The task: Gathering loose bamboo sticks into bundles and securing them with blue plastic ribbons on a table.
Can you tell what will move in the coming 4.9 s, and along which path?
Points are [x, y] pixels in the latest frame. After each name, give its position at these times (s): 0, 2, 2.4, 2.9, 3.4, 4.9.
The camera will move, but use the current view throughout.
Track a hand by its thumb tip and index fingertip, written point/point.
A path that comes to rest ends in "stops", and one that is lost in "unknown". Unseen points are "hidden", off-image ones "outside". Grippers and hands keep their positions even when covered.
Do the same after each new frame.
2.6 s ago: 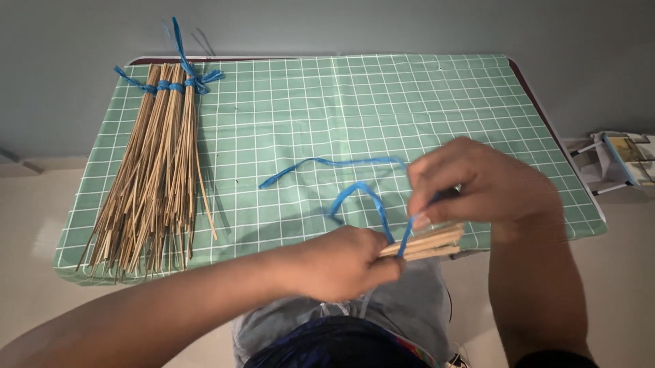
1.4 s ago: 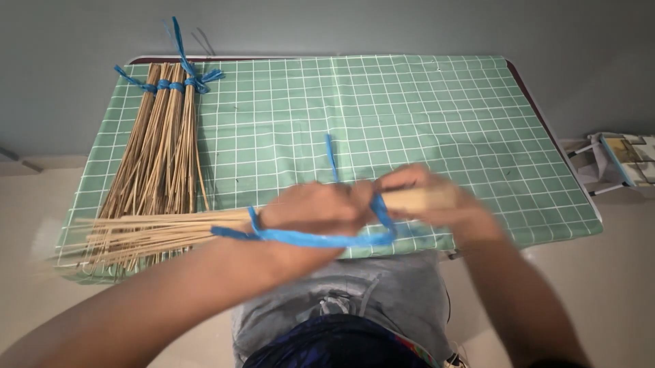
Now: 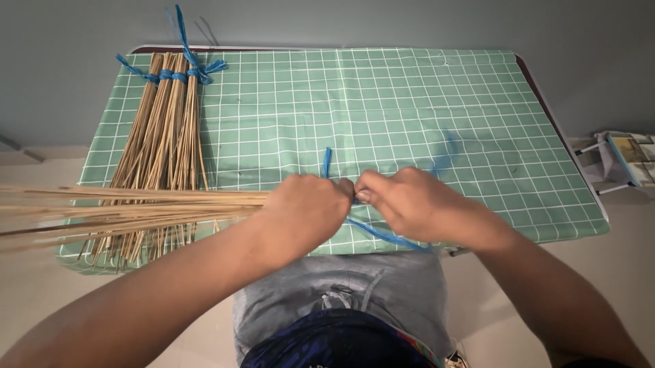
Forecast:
bundle of bamboo sticks: [220, 204] [214, 196] [254, 214] [220, 188] [258, 207] [321, 181]
blue plastic ribbon: [363, 225] [369, 207] [399, 219] [372, 211] [381, 190] [345, 102]
left hand: [327, 196]/[331, 198] [335, 205]/[339, 200] [349, 235]/[359, 222] [331, 204]/[333, 208] [366, 206]/[365, 190] [353, 111]/[342, 106]
right hand: [373, 193]/[367, 202] [382, 252]/[387, 258] [398, 225]/[387, 236] [398, 218]/[400, 224] [383, 215]/[384, 229] [374, 142]/[357, 104]

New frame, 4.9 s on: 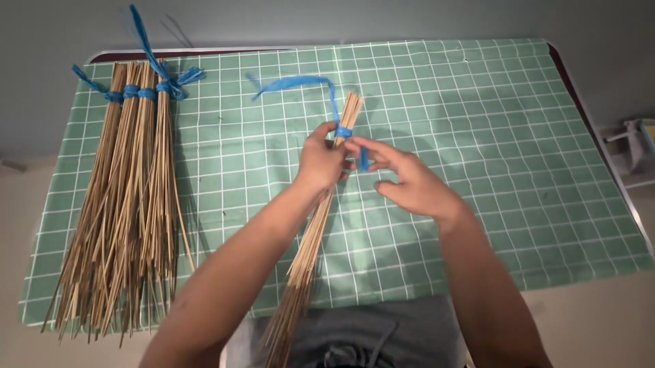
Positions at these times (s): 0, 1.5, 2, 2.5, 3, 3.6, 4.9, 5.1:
blue plastic ribbon: [343, 132] [349, 121] [332, 128] [325, 125] [333, 131] [335, 132] [325, 128] [326, 131]
left hand: [353, 139]/[340, 128] [330, 135]/[338, 123] [339, 143]/[337, 143] [333, 133]/[336, 139] [329, 139]/[330, 132] [326, 134]/[331, 127] [323, 130]/[329, 134] [322, 128]/[325, 131]
right hand: [379, 188]/[358, 140] [349, 111]/[341, 113] [335, 118]/[331, 118] [332, 129]/[331, 117] [338, 121]/[339, 120] [343, 120]/[345, 121] [330, 141]/[334, 133] [330, 133]/[333, 131]

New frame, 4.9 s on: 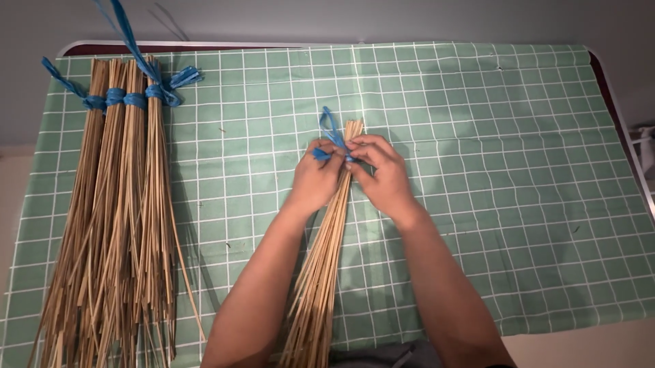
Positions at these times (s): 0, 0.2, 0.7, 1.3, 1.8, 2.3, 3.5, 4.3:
blue plastic ribbon: [343, 149] [344, 153] [346, 157] [351, 156] [350, 154] [354, 158] [367, 164] [348, 156]
left hand: [340, 151]/[345, 154] [340, 150]/[342, 151] [340, 151]/[342, 151] [326, 148]/[328, 149] [320, 135]/[329, 139] [345, 154]/[345, 144] [360, 167]/[369, 161] [349, 154]/[349, 154]
right hand: [347, 164]/[353, 156] [349, 157]/[353, 156] [352, 163]/[359, 171] [384, 159]/[398, 172] [392, 142]/[398, 153] [365, 150]/[371, 118] [374, 135]/[367, 141] [354, 162]/[355, 154]

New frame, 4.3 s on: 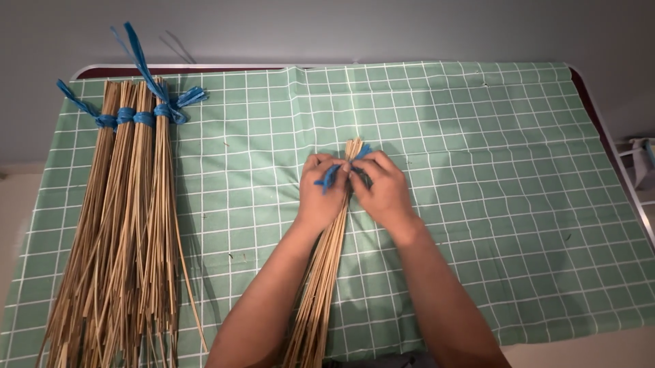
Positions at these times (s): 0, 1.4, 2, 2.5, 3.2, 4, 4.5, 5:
bundle of bamboo sticks: [326, 258] [335, 238] [335, 252] [218, 236] [185, 214] [185, 244] stops
blue plastic ribbon: [345, 168] [362, 142] [373, 127] [205, 113] [175, 124] [177, 140] stops
left hand: [346, 165]/[346, 166] [361, 173]/[324, 141] [363, 223]/[359, 209] [230, 204]/[209, 168] [202, 183]/[183, 171] [323, 281]/[294, 238] [316, 259]/[284, 220] [348, 278]/[316, 232]
right hand: [351, 173]/[352, 166] [383, 144]/[382, 140] [423, 132]/[421, 120] [392, 300]/[392, 264] [377, 315]/[371, 296] [446, 229]/[460, 203] [442, 236]/[458, 208] [392, 252]/[406, 213]

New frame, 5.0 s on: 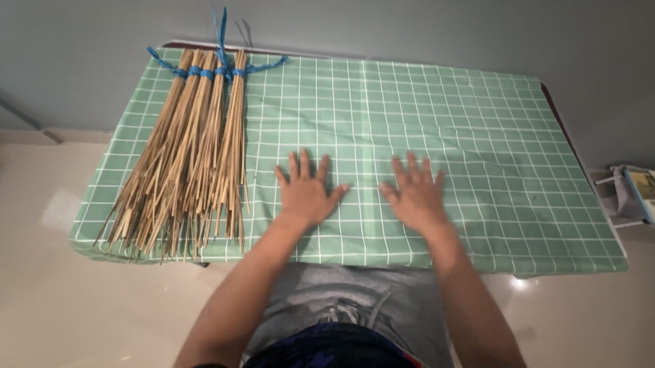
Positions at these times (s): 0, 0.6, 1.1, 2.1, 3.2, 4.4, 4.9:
bundle of bamboo sticks: [233, 143] [233, 143] [238, 143] [300, 164] [266, 182] [291, 201] [288, 210]
blue plastic ribbon: [241, 72] [241, 72] [244, 74] [418, 156] [381, 172] [405, 173] [401, 183]
left hand: [348, 185]/[326, 157] [275, 130]/[263, 119] [247, 128]/[235, 116] [324, 163]/[323, 153] [287, 177]/[292, 180] [344, 198]/[321, 181] [343, 205]/[326, 190]
right hand: [383, 182]/[397, 160] [372, 189]/[386, 167] [371, 191]/[385, 169] [435, 172]/[447, 141] [427, 181]/[454, 154] [411, 183]/[415, 182] [407, 183]/[410, 181]

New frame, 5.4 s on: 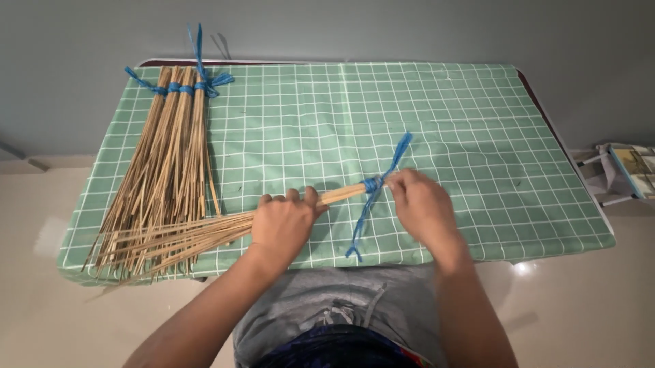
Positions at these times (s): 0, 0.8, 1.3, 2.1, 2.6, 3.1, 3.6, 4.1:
bundle of bamboo sticks: [268, 218] [258, 209] [265, 211] [261, 206] [246, 212] [210, 205] [292, 168] [286, 179]
blue plastic ribbon: [374, 185] [367, 173] [380, 180] [385, 166] [411, 154] [472, 172] [474, 179] [474, 179]
left hand: [321, 208]/[308, 190] [314, 202]/[302, 189] [321, 200]/[308, 190] [315, 200]/[299, 190] [299, 206]/[282, 202] [269, 203]/[247, 201] [311, 167]/[292, 199] [346, 197]/[319, 189]
right hand: [392, 187]/[395, 189] [378, 184]/[388, 180] [394, 181]/[392, 178] [474, 140]/[462, 146] [485, 161]/[475, 159] [530, 166]/[517, 159] [462, 141]/[543, 130] [370, 201]/[367, 182]

